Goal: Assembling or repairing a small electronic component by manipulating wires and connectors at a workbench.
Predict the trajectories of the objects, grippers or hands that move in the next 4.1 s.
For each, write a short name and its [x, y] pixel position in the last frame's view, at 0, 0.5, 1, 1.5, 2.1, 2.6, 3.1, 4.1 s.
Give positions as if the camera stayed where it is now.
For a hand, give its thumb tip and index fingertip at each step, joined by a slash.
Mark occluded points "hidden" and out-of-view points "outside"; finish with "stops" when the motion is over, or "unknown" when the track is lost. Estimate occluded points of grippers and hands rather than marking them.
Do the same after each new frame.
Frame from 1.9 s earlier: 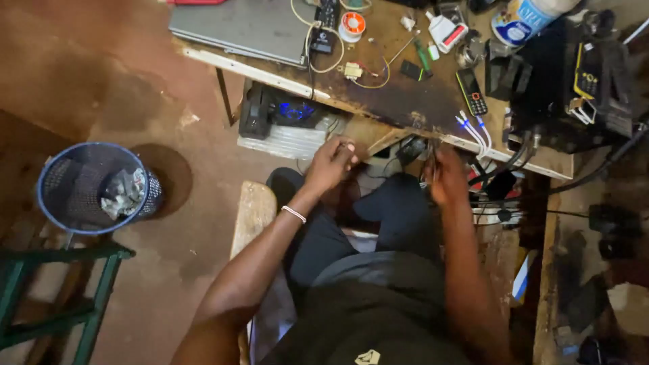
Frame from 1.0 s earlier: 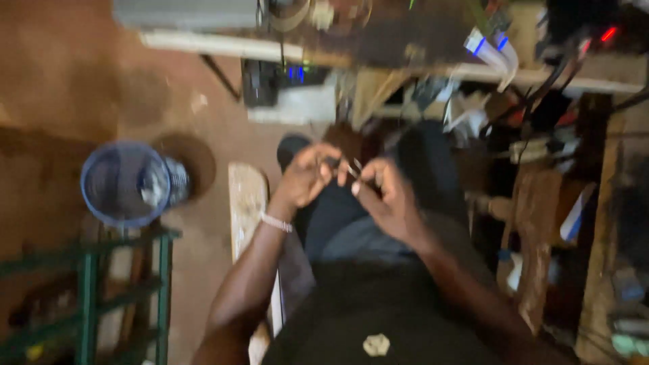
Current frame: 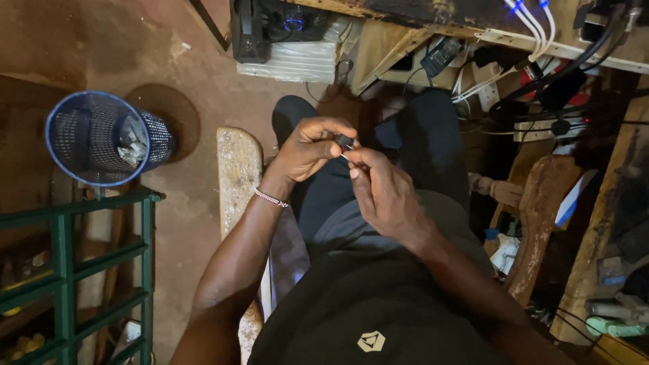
small black and red electronic component: [344, 141] [348, 143] [353, 142] [353, 140] [370, 144] [364, 139] [362, 135] [384, 158]
black metal tweezers: [350, 159] [357, 156] [368, 155] [371, 150] [384, 152] [387, 149] [379, 151] [412, 160]
left hand: [342, 151]/[352, 132] [346, 149]/[356, 131] [353, 151]/[363, 137] [352, 145]/[364, 133] [365, 147]/[381, 137] [367, 148]/[378, 130] [364, 141]/[372, 123] [390, 167]/[393, 149]
right hand: [355, 170]/[348, 153] [364, 165]/[356, 152] [374, 165]/[368, 158] [372, 163]/[370, 146] [372, 155]/[376, 127] [376, 153]/[380, 123] [372, 156]/[376, 136] [422, 170]/[409, 160]

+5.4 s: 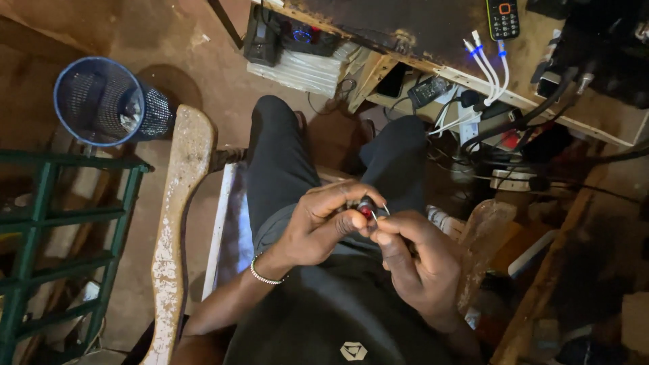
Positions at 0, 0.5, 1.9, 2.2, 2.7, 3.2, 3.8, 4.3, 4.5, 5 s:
small black and red electronic component: [365, 208] [345, 214] [297, 195] [267, 194] [317, 186] [298, 194] [297, 195] [326, 204] [358, 211] [355, 220]
black metal tweezers: [382, 216] [363, 215] [392, 111] [422, 17] stops
left hand: [361, 218]/[382, 201] [342, 227]/[361, 211] [298, 204]/[311, 190] [270, 201]/[278, 186] [318, 191]/[320, 175] [300, 196]/[303, 182] [296, 201]/[299, 186] [329, 212]/[333, 192] [359, 223]/[367, 201] [358, 231]/[368, 202]
right hand: [386, 234]/[382, 221] [368, 236]/[367, 220] [402, 81]/[413, 67] [418, 53]/[438, 31] [531, 218]/[531, 214] [543, 229]/[585, 249] [564, 251]/[568, 254] [491, 215]/[487, 202] [406, 213]/[409, 194] [385, 225]/[380, 218]

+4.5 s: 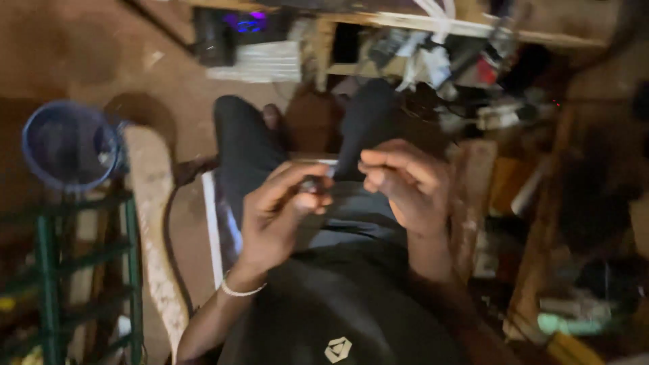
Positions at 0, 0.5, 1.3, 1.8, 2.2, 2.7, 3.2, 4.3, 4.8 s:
small black and red electronic component: [312, 186] [306, 195] [297, 189] [297, 192] [289, 191] [291, 193] [292, 194] [291, 197] [287, 189]
left hand: [314, 198]/[321, 172] [310, 206]/[316, 173] [297, 199]/[299, 170] [296, 199]/[305, 173] [291, 200]/[298, 173] [294, 200]/[300, 173] [293, 199]/[302, 173] [295, 204]/[300, 176] [293, 197]/[293, 171]
right hand: [368, 175]/[368, 155] [337, 192]/[330, 187] [321, 187]/[310, 185] [319, 190]/[315, 188] [318, 187]/[311, 189] [320, 184]/[313, 189] [321, 188]/[318, 193] [315, 195]/[312, 192] [308, 190]/[302, 187]

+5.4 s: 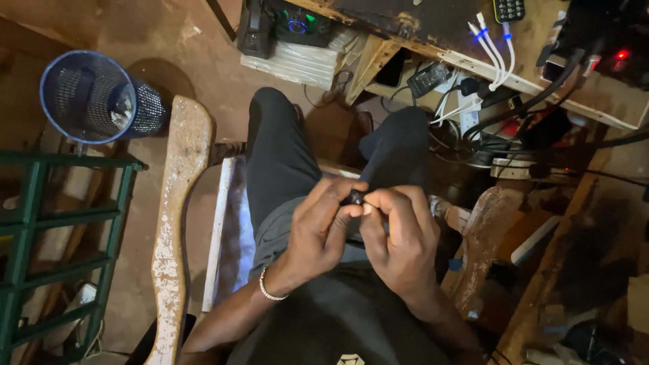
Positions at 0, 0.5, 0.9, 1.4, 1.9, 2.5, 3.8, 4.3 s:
small black and red electronic component: [356, 198] [360, 205] [361, 206] [356, 203] [355, 205] [360, 208] [343, 194] [349, 197]
small metal-pronged connector piece: hidden hidden [379, 212] hidden hidden hidden [365, 193] [365, 191]
left hand: [357, 206]/[365, 184] [361, 209]/[373, 188] [362, 212]/[378, 196] [352, 209]/[367, 187] [355, 212]/[364, 190] [359, 212]/[375, 196] [342, 194]/[352, 176] [347, 196]/[359, 177]
right hand: [375, 197]/[368, 195] [381, 205]/[375, 204] [379, 207]/[374, 207] [375, 211]/[371, 205] [373, 211]/[371, 204] [384, 202]/[381, 199] [347, 202]/[356, 183] [349, 201]/[356, 179]

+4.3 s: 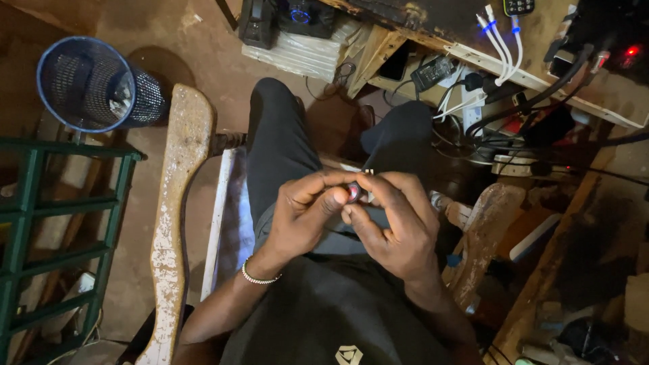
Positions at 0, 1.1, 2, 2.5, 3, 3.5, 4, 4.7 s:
small metal-pronged connector piece: [369, 186] [379, 190] [374, 193] [378, 197] [373, 201] [373, 200] [360, 187] [363, 190]
left hand: [350, 191]/[362, 172] [359, 198]/[373, 180] [362, 188]/[379, 188] [359, 203]/[370, 189] [356, 200]/[368, 194] [346, 193]/[364, 189] [339, 200]/[351, 185] [333, 196]/[344, 198]
right hand: [352, 196]/[360, 174] [367, 193]/[368, 176] [360, 197]/[362, 183] [365, 201]/[367, 183] [357, 204]/[361, 185] [354, 204]/[361, 186] [353, 206]/[355, 174] [357, 203]/[357, 175]

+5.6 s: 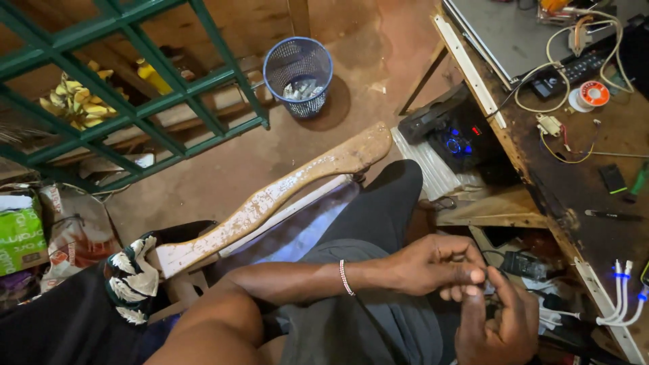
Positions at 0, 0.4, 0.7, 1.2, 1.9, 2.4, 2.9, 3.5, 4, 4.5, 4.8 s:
small black and red electronic component: [485, 279] [479, 274] [469, 271] [472, 272] [470, 271] [470, 278] [430, 245] [417, 232] [428, 240] [431, 242] [424, 238]
small metal-pronged connector piece: [491, 289] [487, 289] [485, 289] [485, 285] [485, 283] [511, 295] hidden hidden hidden hidden hidden
left hand: [481, 275]/[481, 277] [480, 267]/[481, 276] [473, 270]/[478, 274] [472, 267]/[485, 266] [468, 265]/[482, 266] [469, 279]/[480, 276] [426, 249]/[436, 244] [414, 235]/[420, 231] [425, 245]/[430, 239] [431, 246]/[434, 242] [422, 241]/[428, 236]
right hand: [476, 284]/[493, 274] [474, 285]/[491, 274] [472, 285]/[488, 271] [464, 281]/[488, 269] [476, 283]/[489, 268] [519, 304]/[529, 292] outside outside outside outside outside

